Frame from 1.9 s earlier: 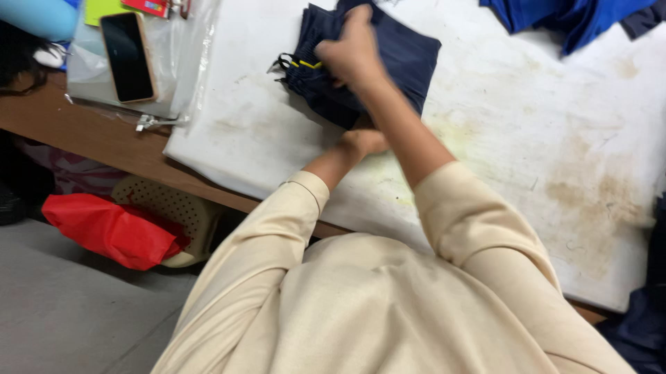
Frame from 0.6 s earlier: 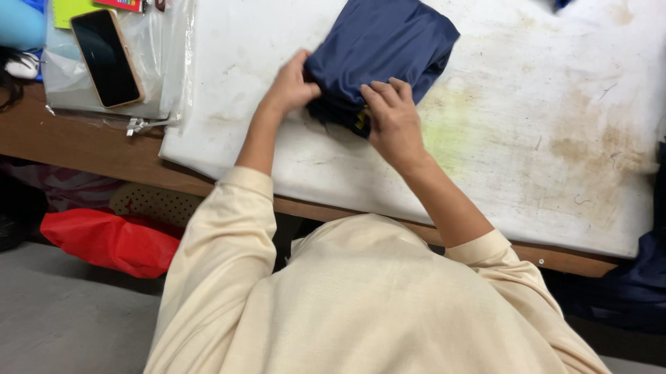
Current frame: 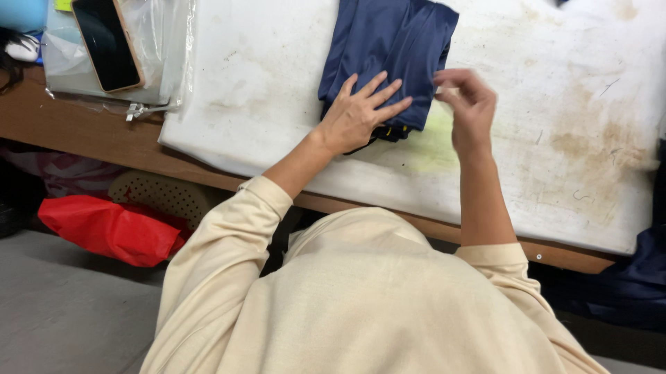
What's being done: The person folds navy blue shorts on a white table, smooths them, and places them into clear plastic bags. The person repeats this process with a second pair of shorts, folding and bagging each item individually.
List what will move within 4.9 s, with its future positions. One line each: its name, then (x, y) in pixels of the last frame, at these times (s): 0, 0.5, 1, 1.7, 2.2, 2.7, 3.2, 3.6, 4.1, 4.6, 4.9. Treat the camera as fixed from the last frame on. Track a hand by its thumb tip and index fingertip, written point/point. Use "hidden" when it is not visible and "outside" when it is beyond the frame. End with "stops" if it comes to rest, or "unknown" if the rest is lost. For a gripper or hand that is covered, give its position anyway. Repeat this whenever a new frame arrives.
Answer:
folded navy blue shorts: (388, 62) (380, 73) (379, 76) (378, 75) (376, 73) (372, 72) (369, 77) (370, 81) (370, 85) (367, 83) (371, 93)
left hand: (377, 117)/(414, 97) (382, 149)/(409, 124) outside/(344, 6) outside/(332, 10) (335, 101)/(324, 114) (326, 100)/(322, 111) (329, 90)/(318, 87) (336, 0)/(321, 11) (322, 3)/(317, 11) (353, 102)/(321, 69) (353, 127)/(330, 108)
right hand: (440, 84)/(439, 87) (432, 25)/(454, 20) (397, 79)/(425, 49) outside/(426, 23) (428, 70)/(415, 89) (404, 94)/(408, 91) (383, 77)/(403, 62) outside/(423, 25) (438, 2)/(434, 31) (394, 60)/(426, 26) (393, 45)/(425, 8)

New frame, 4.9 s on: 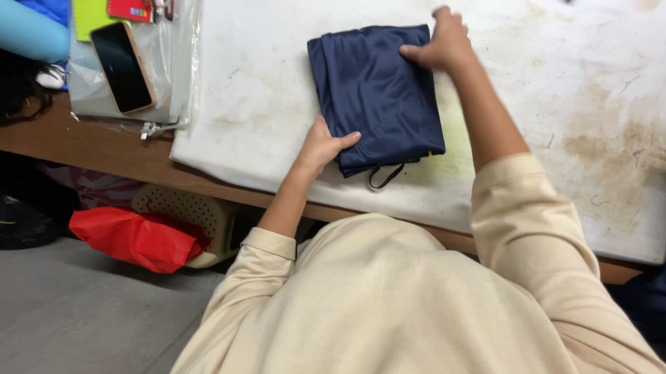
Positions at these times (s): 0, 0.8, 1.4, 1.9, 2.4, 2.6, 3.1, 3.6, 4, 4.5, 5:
folded navy blue shorts: (377, 99) (424, 112) (427, 126) (426, 126) (431, 136) (429, 135) (425, 134) (426, 128) (428, 121) (428, 124) (424, 131)
left hand: (359, 134)/(337, 115) (385, 119)/(366, 71) (370, 159)/(363, 150) (365, 159)/(358, 157) (394, 144)/(382, 138) (383, 135)/(378, 140) (375, 133)/(369, 133) (360, 160)/(355, 167) (364, 139)/(357, 136) (375, 140)/(368, 123) (402, 56)/(404, 54)
right hand: (398, 50)/(430, 11) (480, 99)/(467, 96) (454, 88)/(448, 60) (452, 81)/(457, 60) (424, 91)/(403, 78) (417, 83)/(412, 82) (400, 83)/(404, 55) (450, 184)/(444, 188) (467, 163)/(461, 168) (490, 93)/(486, 111) (478, 77)/(483, 69)

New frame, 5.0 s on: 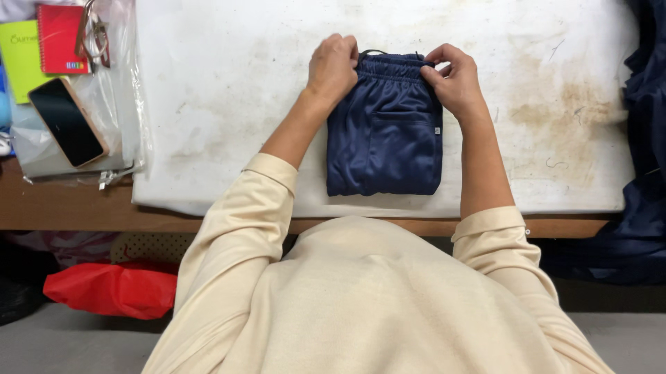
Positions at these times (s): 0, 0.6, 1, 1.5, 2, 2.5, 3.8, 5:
left hand: (348, 60)/(350, 57) (397, 96)/(396, 65) (394, 87)/(391, 62) (397, 72)/(384, 59) (346, 140)/(324, 149) (336, 179)/(335, 183) (386, 77)/(381, 57) (343, 51)/(315, 43)
right hand: (423, 67)/(426, 59) (428, 52)/(428, 49) (419, 89)/(426, 96) (437, 79)/(420, 95) (425, 87)/(431, 105) (432, 166)/(430, 173) (401, 67)/(409, 50) (391, 49)/(394, 43)

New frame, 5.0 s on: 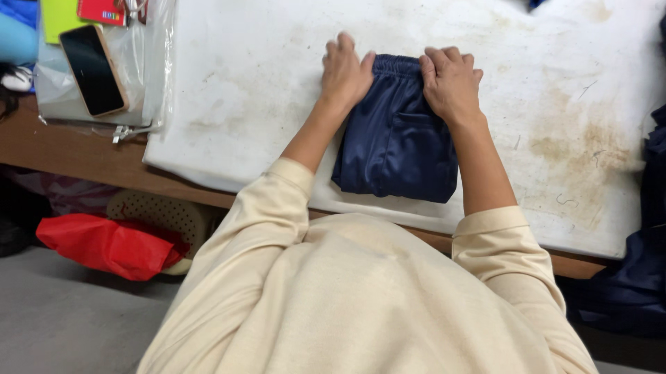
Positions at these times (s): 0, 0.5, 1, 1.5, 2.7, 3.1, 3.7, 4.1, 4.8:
smartphone in tan case: (93, 71) (93, 71) (93, 71) (93, 71) (87, 55) (95, 39) (167, 28) (157, 48) (157, 48)
left hand: (376, 52)/(349, 38) (361, 164)/(353, 156) (384, 65)/(379, 70) (410, 101)/(418, 67) (144, 66)/(92, 66) (160, 53)/(120, 41) (230, 27)/(187, 9) (145, 100)/(138, 96) (106, 67)/(102, 78)
right hand: (423, 59)/(426, 53) (411, 57)/(426, 65) (382, 58)/(377, 45) (420, 83)/(428, 58) (453, 77)/(458, 51) (457, 77)/(462, 51) (459, 75)/(465, 48) (512, 101)/(526, 84) (507, 114)/(505, 114)

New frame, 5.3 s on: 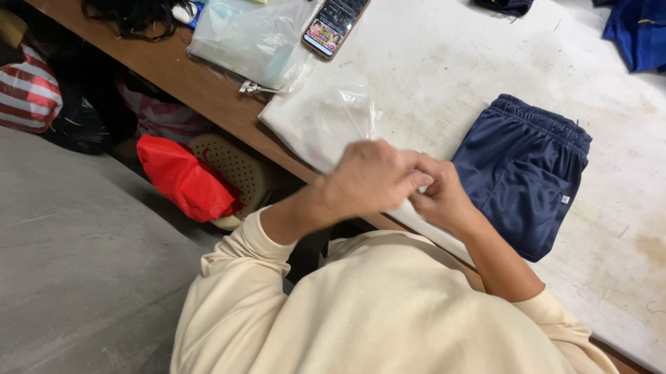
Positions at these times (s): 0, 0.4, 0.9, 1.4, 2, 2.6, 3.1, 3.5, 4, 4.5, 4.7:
folded navy blue shorts: (518, 175) (518, 175) (506, 179) (514, 183) (557, 225) (563, 220) stops
clear plastic bag: (338, 135) (433, 124) (393, 90) (404, 94) (433, 96) (421, 93) (424, 94) (464, 94) (409, 107) (506, 101) (449, 93)
left hand: (426, 178)/(423, 168) (377, 143)/(386, 106) (361, 154)/(375, 152) (410, 170)/(425, 141) (331, 61)/(322, 41) (396, 161)/(408, 145) (405, 136)/(408, 133) (463, 163)/(434, 84) (431, 127)/(420, 141) (489, 164)/(502, 130) (446, 143)/(440, 131)
right hand: (403, 185)/(389, 162) (484, 91)/(480, 97) (553, 174)/(577, 189) (553, 192)/(564, 185) (599, 231)/(612, 223) (446, 167)/(457, 129) (438, 164)/(449, 127) (476, 110)/(485, 106) (424, 158)/(441, 144) (518, 124)/(512, 111) (486, 131)/(469, 125)

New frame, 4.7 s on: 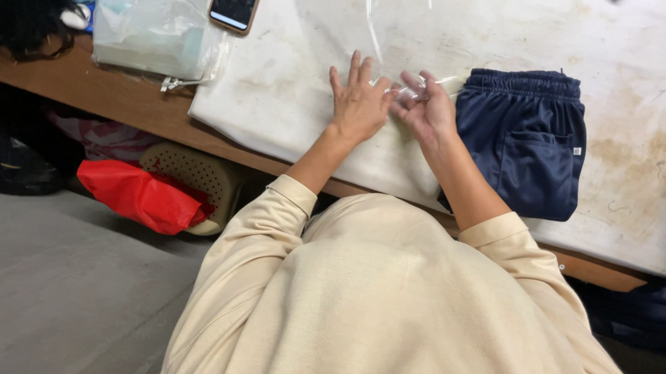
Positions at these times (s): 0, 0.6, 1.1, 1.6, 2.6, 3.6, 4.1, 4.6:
folded navy blue shorts: (517, 143) (511, 143) (484, 154) (461, 140) (456, 147) (457, 116) (459, 105) (456, 86)
clear plastic bag: (390, 42) (383, 35) (395, 36) (397, 27) (382, 21) (386, 9) (379, 6) (376, 5)
left hand: (397, 95)/(388, 83) (400, 88)/(412, 72) (391, 89)/(415, 78) (391, 88)/(415, 78) (383, 80)/(400, 70) (368, 88)/(395, 53) (369, 89)/(387, 53) (383, 85)/(394, 56)
right hand: (435, 72)/(418, 70) (567, 94)/(564, 109) (518, 114)/(527, 103) (469, 87)/(457, 61) (456, 89)/(451, 52) (443, 53)/(455, 42) (424, 74)/(432, 60) (387, 95)/(383, 55)

